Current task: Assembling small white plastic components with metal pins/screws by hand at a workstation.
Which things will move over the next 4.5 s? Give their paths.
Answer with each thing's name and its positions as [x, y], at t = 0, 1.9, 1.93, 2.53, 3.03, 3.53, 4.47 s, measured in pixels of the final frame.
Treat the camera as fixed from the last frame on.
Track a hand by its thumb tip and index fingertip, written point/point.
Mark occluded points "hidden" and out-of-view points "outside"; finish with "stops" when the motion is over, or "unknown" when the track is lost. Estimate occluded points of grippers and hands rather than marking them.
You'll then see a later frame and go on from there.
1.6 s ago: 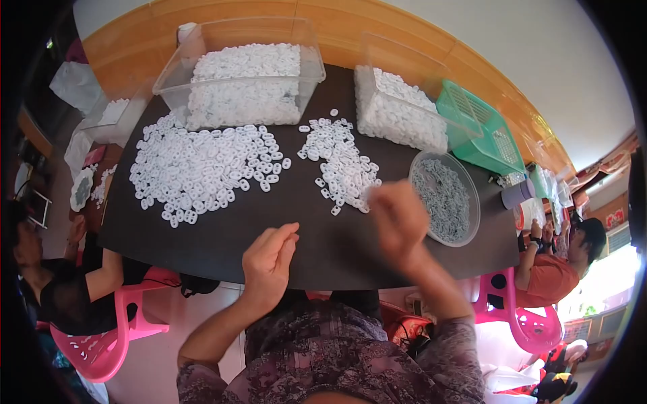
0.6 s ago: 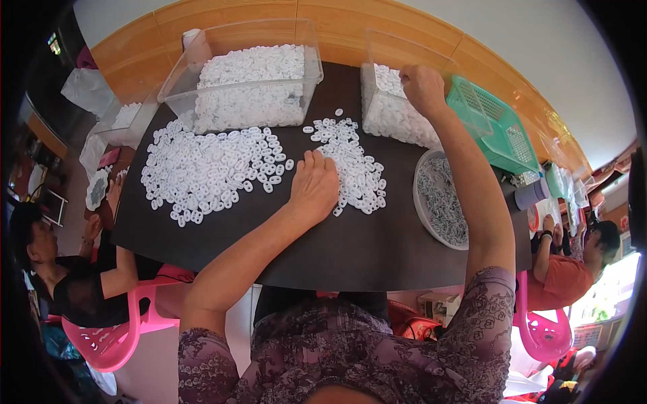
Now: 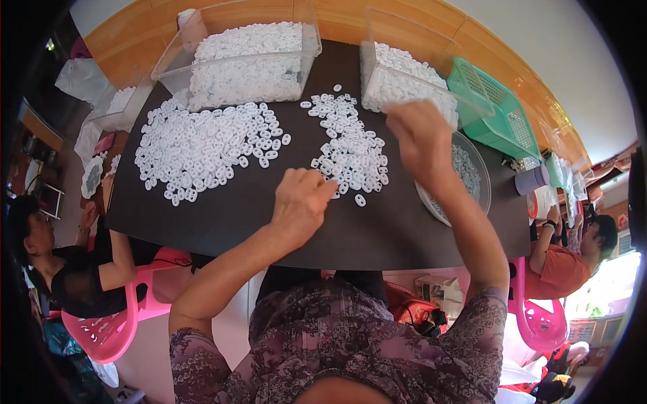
small white plastic insert: hidden [336, 220] [337, 220] [332, 230] [335, 232] [332, 227] [324, 232]
small metal spring: hidden hidden hidden hidden hidden [398, 201] [330, 232]
left hand: [324, 193]/[331, 187] [338, 222]/[337, 220] [337, 222]/[337, 221] [329, 227]/[330, 225] [332, 229]/[332, 228] [327, 224]/[330, 224] [322, 231]/[326, 232]
right hand: [397, 117]/[392, 107] [343, 223]/[343, 223] [343, 223]/[344, 223] [423, 170]/[421, 169] [436, 176]/[437, 174] [403, 206]/[401, 199] [337, 235]/[336, 222]

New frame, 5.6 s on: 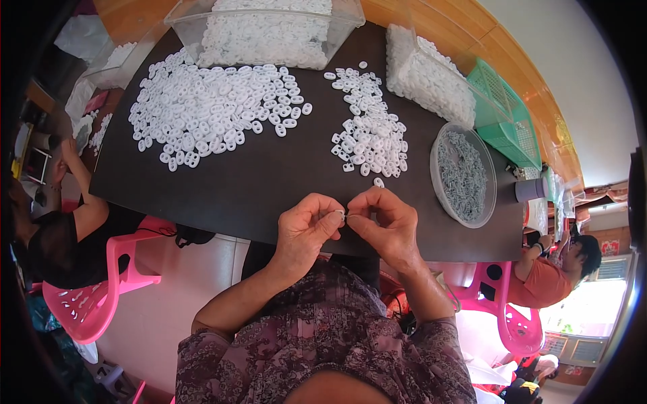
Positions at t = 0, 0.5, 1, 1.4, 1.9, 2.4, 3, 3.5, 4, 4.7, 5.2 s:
small white plastic insert: [340, 214] [339, 214] [335, 212] [335, 212] [333, 211] [331, 207] [328, 209] [327, 208] [328, 208] [331, 209] [333, 214]
small metal spring: [346, 214] [344, 213] [341, 213] [340, 213] [341, 212] [339, 209] [336, 207] [334, 207] hidden hidden hidden
white oval two-hole shell: [379, 183] [379, 183] [379, 183] [379, 183] [377, 182] [367, 201] [346, 202] [341, 202] [333, 205] stops
left hand: [340, 214]/[342, 214] [340, 215]/[340, 213] [337, 214]/[338, 211] [333, 212]/[334, 209] [332, 211]/[334, 208] [331, 208]/[332, 206] [329, 211]/[331, 201] [330, 211]/[331, 203] [328, 212]/[327, 193] stops
right hand: [352, 219]/[354, 206] [347, 220]/[350, 208] [345, 216]/[348, 211] [350, 213]/[354, 208] [381, 187]/[384, 181] [373, 198]/[371, 189] [355, 201]/[348, 192] [351, 202]/[345, 192] [344, 206]/[338, 196] [332, 220]/[338, 196] [335, 221]/[342, 197]

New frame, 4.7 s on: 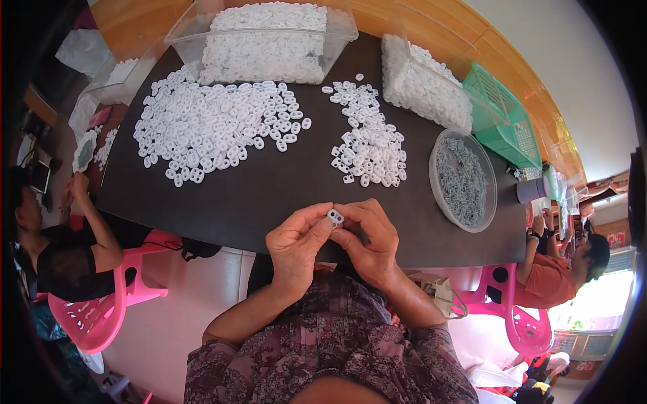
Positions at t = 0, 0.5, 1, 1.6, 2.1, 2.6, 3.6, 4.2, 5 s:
small white plastic insert: [333, 220] [335, 225] [336, 227] [333, 229] [330, 228] [328, 231] [371, 193] hidden hidden
white oval two-hole shell: [336, 216] [339, 218] [339, 221] [335, 224] [332, 222] [331, 225] [372, 191] hidden hidden
left hand: [326, 221]/[328, 204] [328, 224]/[331, 205] [333, 227]/[333, 209] [328, 228]/[328, 214] [323, 227]/[325, 212] [324, 231]/[327, 213] [322, 197]/[328, 185] [325, 171]/[331, 171] [333, 206]/[338, 193]
right hand: [335, 231]/[339, 208] [337, 231]/[343, 208] [337, 232]/[345, 210] [331, 234]/[339, 212] [328, 236]/[337, 212] [324, 237]/[337, 217] [378, 197]/[383, 186] [462, 69]/[464, 62] [439, 177]/[437, 175]

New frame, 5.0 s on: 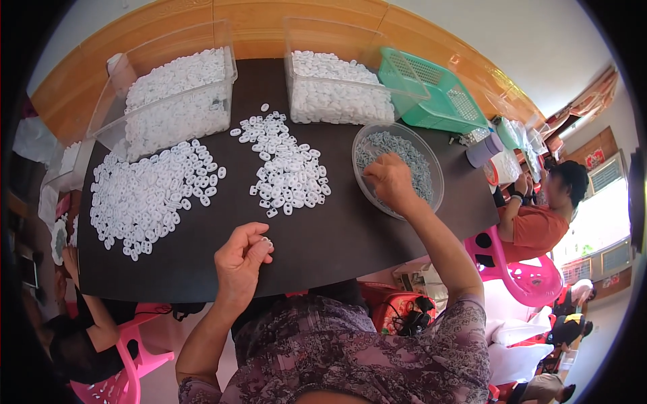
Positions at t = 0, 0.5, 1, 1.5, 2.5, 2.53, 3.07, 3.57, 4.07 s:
small white plastic insert: [267, 241] [274, 249] [272, 249] [269, 255] [271, 256] [270, 256] [264, 253] [256, 251] [256, 252]
small metal spring: hidden hidden [285, 246] [276, 255] [275, 255] [274, 255] [268, 251] [263, 250] [261, 249]
left hand: [264, 242]/[265, 229] [272, 247]/[273, 238] [273, 252]/[273, 246] [271, 256]/[272, 252] [272, 259]/[271, 256] [272, 259]/[271, 256] [265, 255]/[265, 250] [257, 254]/[257, 241] [255, 253]/[256, 242]
right hand: [371, 176]/[369, 175] [374, 173]/[374, 173] [295, 248]/[292, 240] [284, 259]/[281, 249] [282, 258]/[280, 249] [281, 258]/[280, 249] [275, 252]/[273, 244] [284, 230]/[281, 221] [293, 200]/[291, 198]

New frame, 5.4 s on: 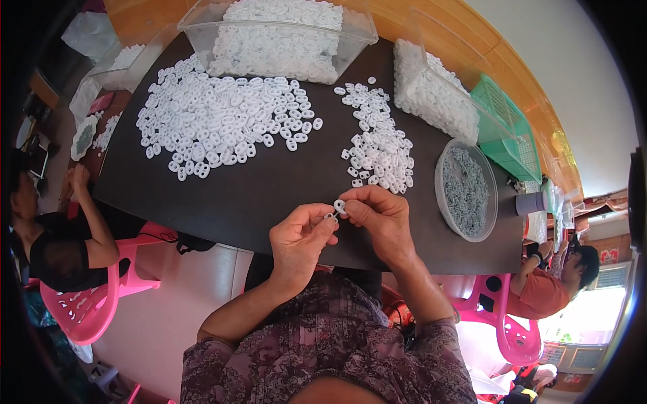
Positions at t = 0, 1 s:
right hand: [350, 204]/[343, 198] [337, 228]/[339, 206]

